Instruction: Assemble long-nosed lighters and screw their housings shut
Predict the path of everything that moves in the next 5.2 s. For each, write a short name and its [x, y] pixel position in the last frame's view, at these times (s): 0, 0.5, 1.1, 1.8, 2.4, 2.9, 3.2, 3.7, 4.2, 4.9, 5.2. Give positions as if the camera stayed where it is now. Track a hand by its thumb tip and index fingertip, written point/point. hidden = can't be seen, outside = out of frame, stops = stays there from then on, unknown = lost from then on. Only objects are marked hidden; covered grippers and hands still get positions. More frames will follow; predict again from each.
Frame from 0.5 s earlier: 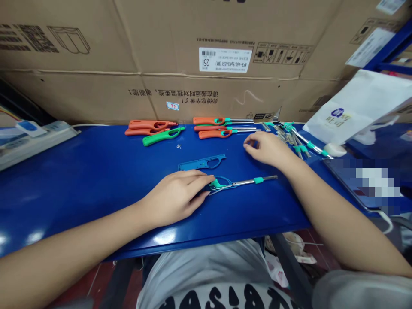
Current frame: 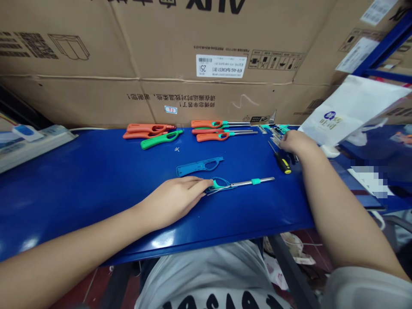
blue lighter body with teal trigger and metal nozzle: [217, 185] [218, 185] [214, 187] [209, 188] stops
small clear gas canister: hidden hidden [210, 169] [196, 167] [198, 175] [197, 174] [199, 177] [199, 180] stops
left hand: [202, 192]/[213, 186] [201, 193]/[214, 186] [210, 187]/[211, 162] [205, 168]/[204, 169] [201, 173]/[198, 189] [199, 169]/[204, 175] [202, 174]/[207, 178] [202, 177]/[206, 181] [204, 178]/[205, 179] [202, 180]/[202, 174] [202, 179]/[203, 174]
right hand: [278, 144]/[281, 142] [275, 144]/[277, 144] [209, 182]/[211, 171] [217, 200]/[211, 196] [211, 186]/[216, 183] [205, 183]/[210, 181] [205, 187]/[208, 184] [203, 185]/[207, 186] stops

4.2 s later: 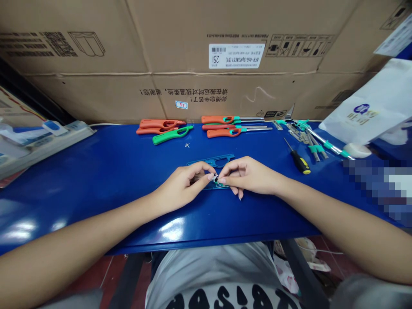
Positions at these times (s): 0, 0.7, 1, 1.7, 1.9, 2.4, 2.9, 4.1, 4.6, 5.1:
left hand: [215, 176]/[215, 176] [213, 177]/[213, 171] [213, 177]/[214, 171] [214, 174]/[213, 169] [213, 174]/[213, 168] [213, 177]/[215, 171] [212, 174]/[213, 168] [213, 173]/[213, 168] [214, 178]/[215, 170] [210, 186]/[215, 176]
right hand: [215, 184]/[219, 183] [214, 183]/[220, 183] [212, 182]/[220, 183] [214, 179]/[220, 181] [214, 180]/[221, 180] [212, 182]/[218, 182] [215, 178]/[220, 180] [216, 180]/[221, 180] [216, 184]/[221, 183] [224, 191]/[217, 180]

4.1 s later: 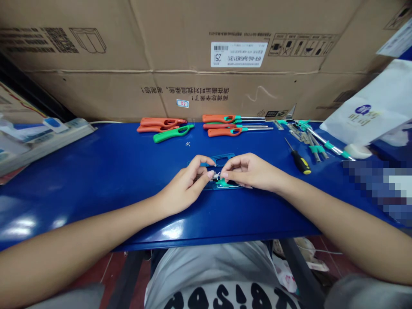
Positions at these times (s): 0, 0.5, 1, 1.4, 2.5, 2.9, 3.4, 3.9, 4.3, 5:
small clear gas canister: [212, 175] [213, 178] [208, 178] [207, 182] [210, 182] [211, 183] [211, 184] [207, 185] [213, 187] hidden
left hand: [214, 172]/[214, 167] [215, 176]/[216, 169] [211, 184]/[215, 175] [211, 186]/[215, 182] [210, 184]/[213, 181] [211, 186]/[214, 184] [211, 186]/[214, 185] [209, 188]/[214, 184] [214, 191]/[227, 185] [213, 190]/[226, 187]
right hand: [216, 178]/[222, 179] [217, 182]/[221, 182] [224, 190]/[217, 179] [228, 187]/[220, 178] [224, 181]/[220, 175] [220, 180]/[221, 177] [219, 179]/[221, 179] [227, 172]/[230, 174] [239, 184]/[238, 185] [241, 184]/[238, 187]

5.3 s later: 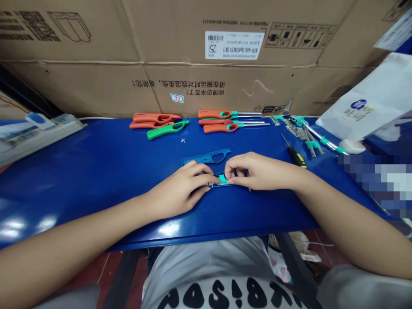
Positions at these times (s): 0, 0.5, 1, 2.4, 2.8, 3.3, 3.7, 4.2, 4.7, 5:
right hand: [233, 181]/[231, 183] [240, 181]/[233, 184] [242, 179]/[235, 184] [236, 182]/[235, 186] [237, 182]/[235, 186] [237, 181]/[234, 185] [235, 181]/[234, 185] [239, 185]/[235, 188] [237, 184]/[235, 187] [236, 185]/[236, 187]

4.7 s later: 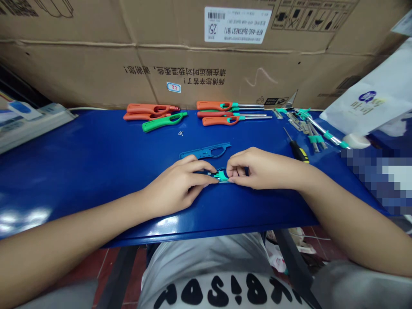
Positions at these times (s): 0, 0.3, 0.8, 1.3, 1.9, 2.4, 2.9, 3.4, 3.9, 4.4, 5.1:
blue lighter housing cover half: [205, 152] [205, 152] [205, 152] [205, 152] [205, 152] [205, 152] [205, 152] [205, 152] [213, 148] [214, 136] [209, 172]
left hand: [205, 182]/[222, 183] [205, 182]/[222, 184] [205, 182]/[223, 183] [206, 182]/[223, 182] [207, 182]/[223, 182] [207, 182]/[224, 182] [207, 182]/[221, 182] [206, 183]/[220, 184] [203, 177]/[208, 178] [199, 163]/[209, 146] [205, 182]/[213, 171]
right hand: [236, 179]/[234, 183] [235, 180]/[235, 183] [235, 180]/[238, 186] [236, 177]/[235, 182] [237, 177]/[234, 181] [237, 177]/[235, 182] [235, 176]/[234, 182] [229, 156]/[221, 153] [233, 154]/[231, 153] [233, 141]/[233, 142] [227, 184]/[219, 169]

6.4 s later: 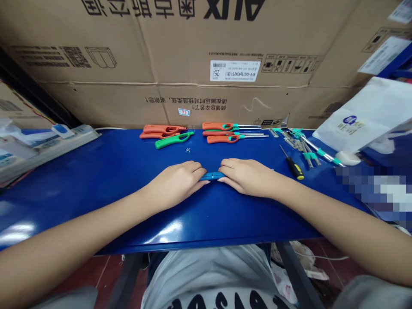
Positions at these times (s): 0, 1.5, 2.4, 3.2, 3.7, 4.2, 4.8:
blue lighter body with teal trigger and metal nozzle: [217, 178] [216, 186] [219, 179] [219, 167] [218, 167] [218, 175] [218, 178]
blue lighter housing cover half: [212, 175] [208, 185] [211, 177] [208, 166] [208, 166] [207, 173] [208, 177]
left hand: [206, 183]/[204, 177] [213, 193]/[215, 187] [209, 186]/[209, 181] [197, 174]/[199, 166] [199, 175]/[201, 167] [206, 182]/[196, 188] [206, 187]/[206, 182]
right hand: [220, 180]/[223, 178] [218, 189]/[215, 186] [224, 183]/[230, 183] [239, 167]/[238, 169] [235, 170]/[235, 169] [231, 178]/[235, 176] [232, 179]/[235, 179]

